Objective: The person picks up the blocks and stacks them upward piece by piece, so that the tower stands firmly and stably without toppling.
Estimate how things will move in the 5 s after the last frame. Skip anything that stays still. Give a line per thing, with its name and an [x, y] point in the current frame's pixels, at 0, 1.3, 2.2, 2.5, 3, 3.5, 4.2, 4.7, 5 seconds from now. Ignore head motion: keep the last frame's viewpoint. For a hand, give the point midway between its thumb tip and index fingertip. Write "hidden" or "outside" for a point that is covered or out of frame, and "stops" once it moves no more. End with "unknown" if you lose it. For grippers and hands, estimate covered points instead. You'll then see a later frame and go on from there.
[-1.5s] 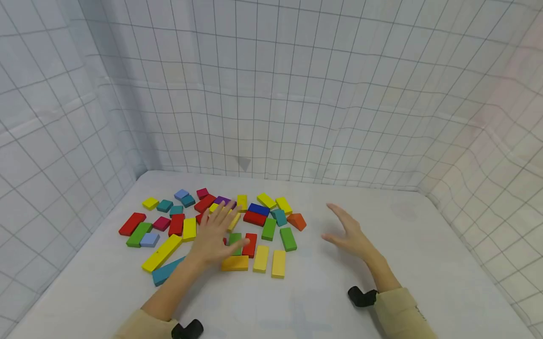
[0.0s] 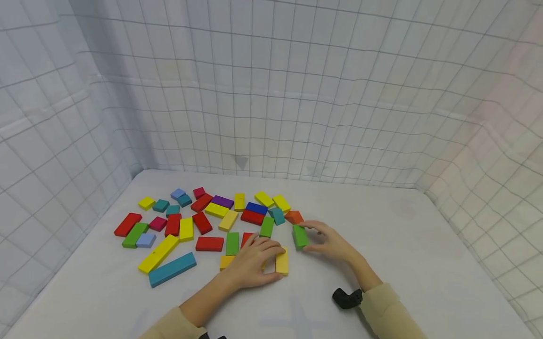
pale yellow block: [282, 262] [344, 249] [352, 249] stops
green block: [300, 236] [359, 249] stops
orange-yellow block: [225, 263] [225, 263] [225, 263] [225, 263] [225, 263] [225, 263] [241, 266] [248, 266] [249, 266]
left hand: [276, 263] [336, 249] [343, 250] [336, 246] [265, 255] [227, 262] [230, 272] [244, 270] [245, 269]
right hand: [293, 237] [351, 250] [354, 250] [354, 248] [322, 242] [268, 255] [252, 259] [258, 257] [260, 257]

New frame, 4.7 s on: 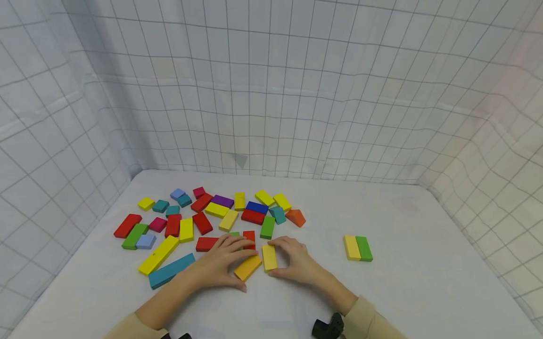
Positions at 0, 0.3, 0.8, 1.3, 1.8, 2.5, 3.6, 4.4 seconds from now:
orange-yellow block: [248, 267] [249, 267] [268, 260] [306, 250] [326, 245] [330, 246] stops
pale yellow block: [269, 258] [271, 258] [294, 250] [332, 244] [340, 246] stops
left hand: [245, 271] [246, 269] [264, 262] [301, 251] [320, 245] [322, 246] [303, 241] [262, 229]
right hand: [259, 257] [261, 257] [284, 250] [322, 245] [332, 247] [333, 247] [344, 244] [356, 248]

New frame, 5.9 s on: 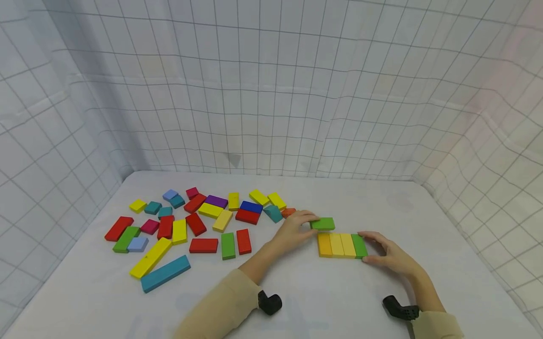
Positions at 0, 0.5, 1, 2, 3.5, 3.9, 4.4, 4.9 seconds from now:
green block: [322, 224] [337, 224] [339, 226] [350, 229] stops
red block: [243, 241] [243, 241] [243, 241] [243, 241] [243, 241] [244, 242] [251, 243] [275, 233]
left hand: [309, 225] [325, 223] [325, 221] [335, 224] [249, 235] [236, 239] [240, 242] [264, 234]

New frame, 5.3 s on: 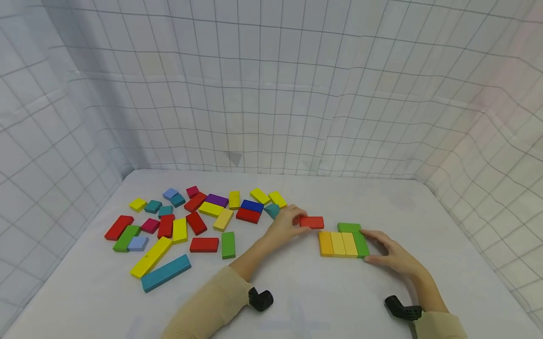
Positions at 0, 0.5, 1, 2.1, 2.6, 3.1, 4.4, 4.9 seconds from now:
red block: [311, 222] [322, 219] [325, 223] [329, 227] stops
green block: [228, 245] [228, 245] [228, 245] [228, 245] [228, 245] [228, 245] [239, 247] [291, 255]
left hand: [300, 223] [311, 219] [313, 220] [315, 224] [316, 224] [303, 221] [230, 246] [280, 256]

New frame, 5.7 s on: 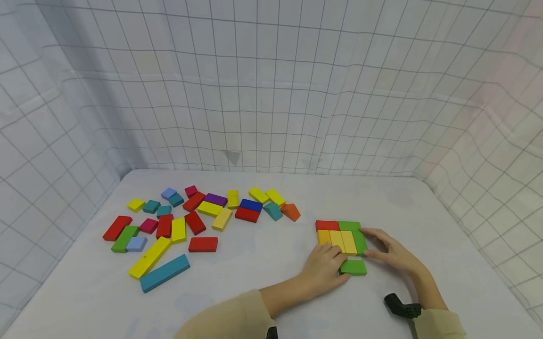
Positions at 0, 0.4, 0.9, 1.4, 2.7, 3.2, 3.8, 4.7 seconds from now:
red block: [203, 244] [203, 244] [203, 244] [203, 244] [204, 245] [230, 243] [317, 262] [335, 261]
left hand: [339, 267] [345, 267] [348, 262] [348, 263] [195, 245] [223, 244] [307, 262] [325, 264]

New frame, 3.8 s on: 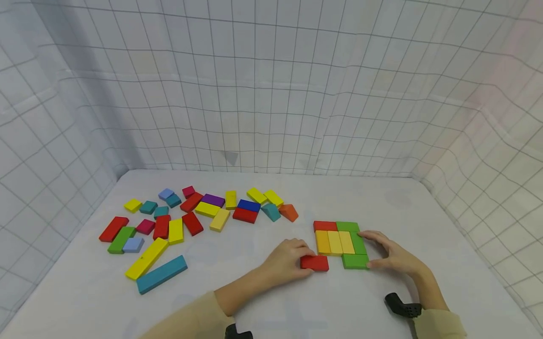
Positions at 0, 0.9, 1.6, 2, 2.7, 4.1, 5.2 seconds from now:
red block: [315, 263] [333, 261] stops
red block: [244, 216] [244, 216] [244, 216] [244, 216] [247, 216] [338, 239] [351, 241]
left hand: [305, 263] [322, 265] [324, 264] [291, 227] [243, 215] [330, 239] [336, 240]

